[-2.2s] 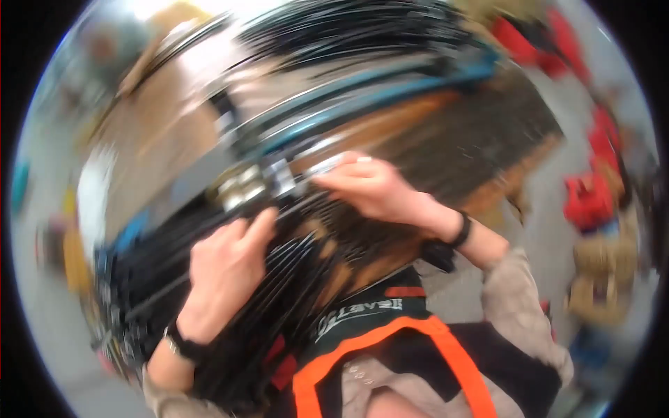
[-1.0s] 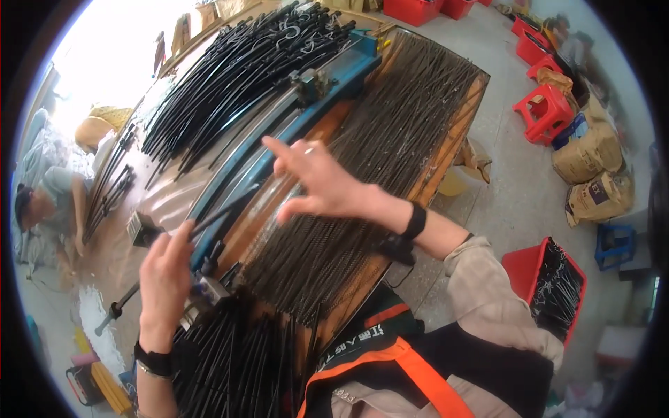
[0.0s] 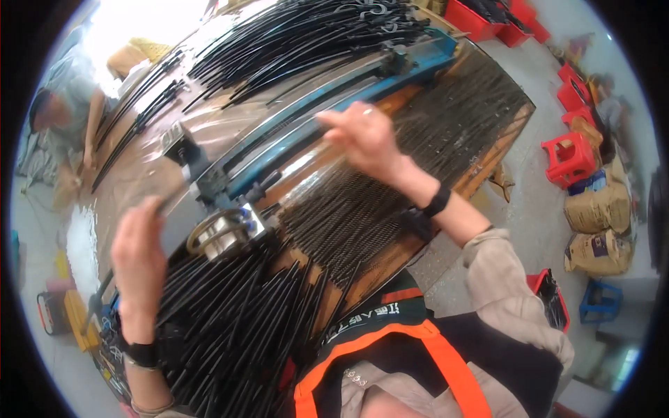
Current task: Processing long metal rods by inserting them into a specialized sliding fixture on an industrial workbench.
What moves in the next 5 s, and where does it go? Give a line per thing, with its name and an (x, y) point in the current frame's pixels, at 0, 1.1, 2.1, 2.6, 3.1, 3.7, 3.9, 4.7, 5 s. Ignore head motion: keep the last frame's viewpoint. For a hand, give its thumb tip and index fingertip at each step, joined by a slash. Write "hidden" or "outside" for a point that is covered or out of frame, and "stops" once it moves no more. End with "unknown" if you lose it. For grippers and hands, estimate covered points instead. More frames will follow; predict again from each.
black umbrella shaft rod: (141, 230) (111, 284) (165, 222) (169, 228) (175, 220) (130, 211) (133, 200) (148, 155) (148, 155)
black umbrella shaft rod: hidden hidden hidden hidden hidden hidden hidden (254, 308) (210, 238)
long thin coil spring: (319, 127) (132, 100) (300, 111) (268, 128) hidden hidden hidden hidden hidden
long thin coil spring: hidden hidden hidden hidden hidden hidden hidden (366, 202) (393, 156)
left hand: (160, 219)/(160, 198) (106, 285)/(101, 279) (185, 200)/(181, 204) (187, 199)/(185, 204) (183, 201)/(181, 207) (144, 211)/(142, 206) (203, 270)/(197, 270) (272, 300)/(272, 289) (233, 242)/(240, 217)
right hand: (327, 134)/(321, 119) (174, 184)/(176, 177) (352, 75)/(354, 74) (331, 113)/(308, 105) (295, 180)/(280, 171) (332, 236)/(328, 216) (328, 233)/(327, 218) (314, 245)/(301, 237) (337, 188)/(326, 162)

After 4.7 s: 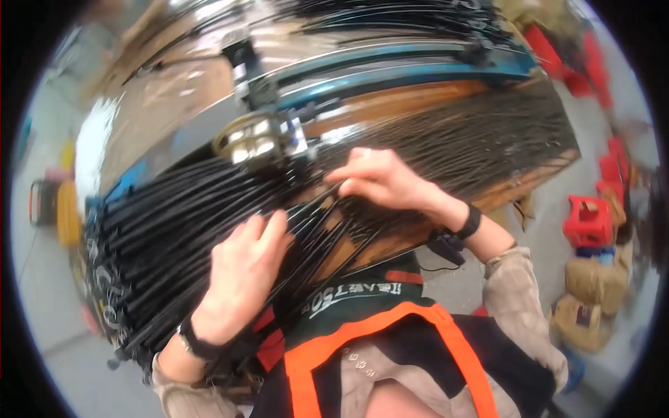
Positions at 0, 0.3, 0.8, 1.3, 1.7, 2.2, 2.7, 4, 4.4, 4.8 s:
black umbrella shaft rod: (251, 240) (241, 139) (317, 79) (330, 83) (268, 61) (204, 100) (194, 130) (157, 142) (76, 146) (87, 194)
long thin coil spring: (402, 162) (442, 126) (496, 101) (494, 106) (472, 104) (424, 79) (388, 87) (386, 85) outside outside
left hand: (273, 237)/(278, 224) (252, 158)/(270, 132) (317, 88)/(336, 74) (331, 97)/(351, 80) (278, 81)/(302, 59) (202, 111)/(227, 78) (190, 141)/(214, 108) (155, 139)/(165, 113) (80, 153)/(76, 139) (92, 197)/(88, 187)
right hand: (335, 190)/(324, 178) (378, 138)/(377, 106) (497, 88)/(504, 86) (492, 91)/(499, 84) (432, 105)/(435, 86) (404, 87)/(405, 66) (380, 89)/(373, 70) (383, 85)/(377, 70) (255, 71)/(253, 69) (209, 101)/(213, 96)

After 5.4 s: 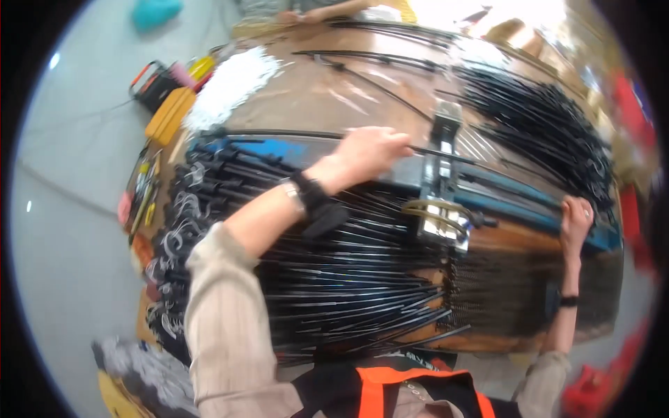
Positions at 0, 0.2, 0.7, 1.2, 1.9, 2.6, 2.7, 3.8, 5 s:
black umbrella shaft rod: (350, 137) (337, 140) (343, 144) (357, 147) (327, 118) (353, 93) stops
black umbrella shaft rod: hidden hidden hidden hidden hidden (347, 245) (347, 250) (504, 192) (468, 158)
long thin coil spring: hidden hidden hidden hidden hidden (519, 264) (522, 272) (579, 274) (561, 248)
left hand: (398, 155)/(391, 151) (405, 156)/(395, 153) (410, 159)/(403, 153) (402, 154)/(393, 154) (371, 132)/(374, 126) (378, 262)/(380, 255) (382, 263)/(385, 256) (507, 203)/(530, 201) (473, 182)/(495, 178)
right hand: (564, 202)/(566, 202) (562, 203)/(564, 204) (562, 205)/(564, 201) (503, 237)/(507, 222) (461, 276)/(471, 262) (449, 259)/(452, 255) (452, 260)/(454, 257) (558, 253)/(578, 241) (543, 250)/(553, 230)

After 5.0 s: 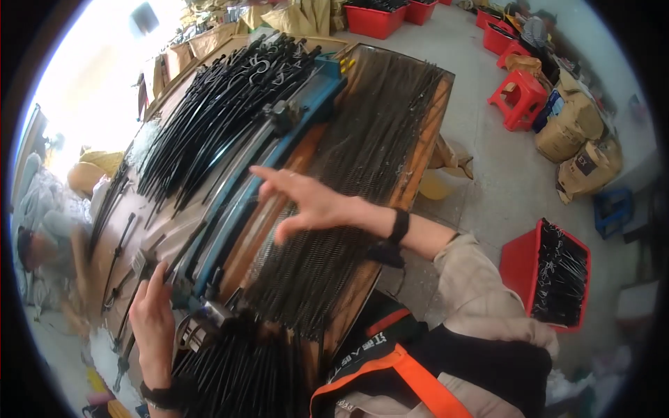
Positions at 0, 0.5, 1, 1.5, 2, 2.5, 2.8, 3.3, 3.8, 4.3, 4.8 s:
black umbrella shaft rod: (152, 298) (159, 330) (159, 335) (113, 363) (136, 385) (156, 337) (164, 335) (166, 339) (169, 328) (145, 314) (142, 343)
long thin coil spring: (277, 183) (248, 229) (224, 235) (139, 197) (103, 246) (224, 199) (232, 191) (205, 231) hidden hidden hidden
left hand: (174, 291)/(174, 270) (170, 326)/(167, 302) (161, 334)/(155, 313) (112, 371)/(103, 362) (134, 389)/(125, 382) (163, 326)/(159, 321) (170, 306)/(169, 310) (170, 309)/(170, 313) (169, 311)/(169, 316) (160, 288)/(158, 277) (143, 345)/(139, 337)
right hand: (266, 215)/(253, 192) (230, 262)/(221, 249) (223, 249)/(210, 235) (159, 290)/(156, 285) (165, 304)/(164, 298) (248, 149)/(247, 148) (259, 145)/(261, 141) (241, 202)/(225, 199) (240, 268)/(224, 263) (285, 301)/(270, 282) (288, 299)/(283, 293)

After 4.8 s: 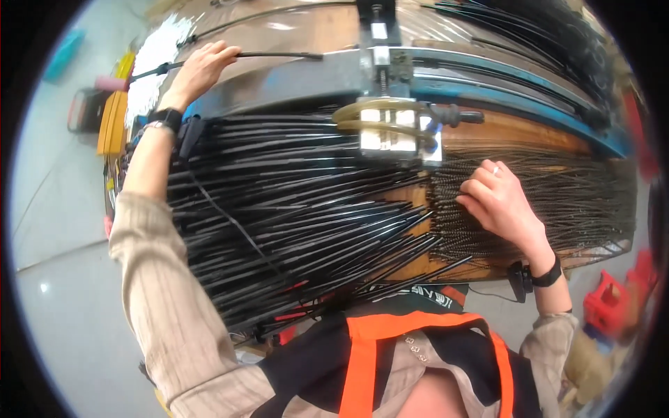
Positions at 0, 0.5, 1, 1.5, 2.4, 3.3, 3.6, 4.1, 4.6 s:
black umbrella shaft rod: (225, 56) (247, 55) (247, 55) (247, 55) hidden hidden hidden hidden hidden
black umbrella shaft rod: hidden (287, 205) (247, 236) (285, 229) (584, 134) (547, 102) (521, 93) outside (132, 102)
long thin coil spring: hidden (525, 189) (542, 180) (536, 220) (589, 170) (575, 174) (569, 171) (484, 4) outside
left hand: (230, 58)/(237, 47) (324, 203)/(319, 198) (328, 209)/(342, 185) (338, 213)/(350, 194) (501, 91)/(522, 84) (466, 85)/(501, 82) (427, 75)/(473, 73) outside (152, 94)/(149, 80)
right hand: (461, 201)/(470, 195) (438, 184)/(445, 178) (464, 163)/(464, 174) (454, 207)/(446, 184) (563, 156)/(574, 136) (549, 152)/(562, 134) (545, 150)/(553, 121) (532, 116)/(533, 106) (356, 37)/(351, 29)

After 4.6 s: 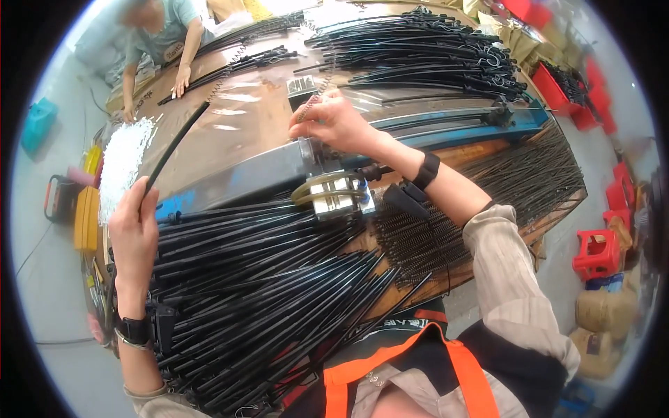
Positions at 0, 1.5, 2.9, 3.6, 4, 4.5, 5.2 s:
black umbrella shaft rod: (144, 193) (212, 176) (219, 146) (219, 171) hidden hidden hidden
black umbrella shaft rod: hidden hidden hidden hidden (331, 345) (319, 355) (325, 292)
long thin coil spring: (293, 21) (413, 113) hidden hidden hidden hidden hidden
long thin coil spring: hidden hidden hidden hidden (471, 235) (458, 230) (485, 241)
left hand: (151, 190)/(146, 177) (289, 150)/(275, 152) (244, 141)/(243, 137) (297, 289)/(296, 287) (352, 329)/(346, 330) (353, 325)/(349, 318) (349, 295)/(357, 277)
right hand: (294, 134)/(289, 128) (465, 112)/(467, 111) (399, 236)/(406, 221) (396, 230)/(399, 223) (400, 263)/(398, 257) (407, 249)/(403, 247) (424, 261)/(412, 249)

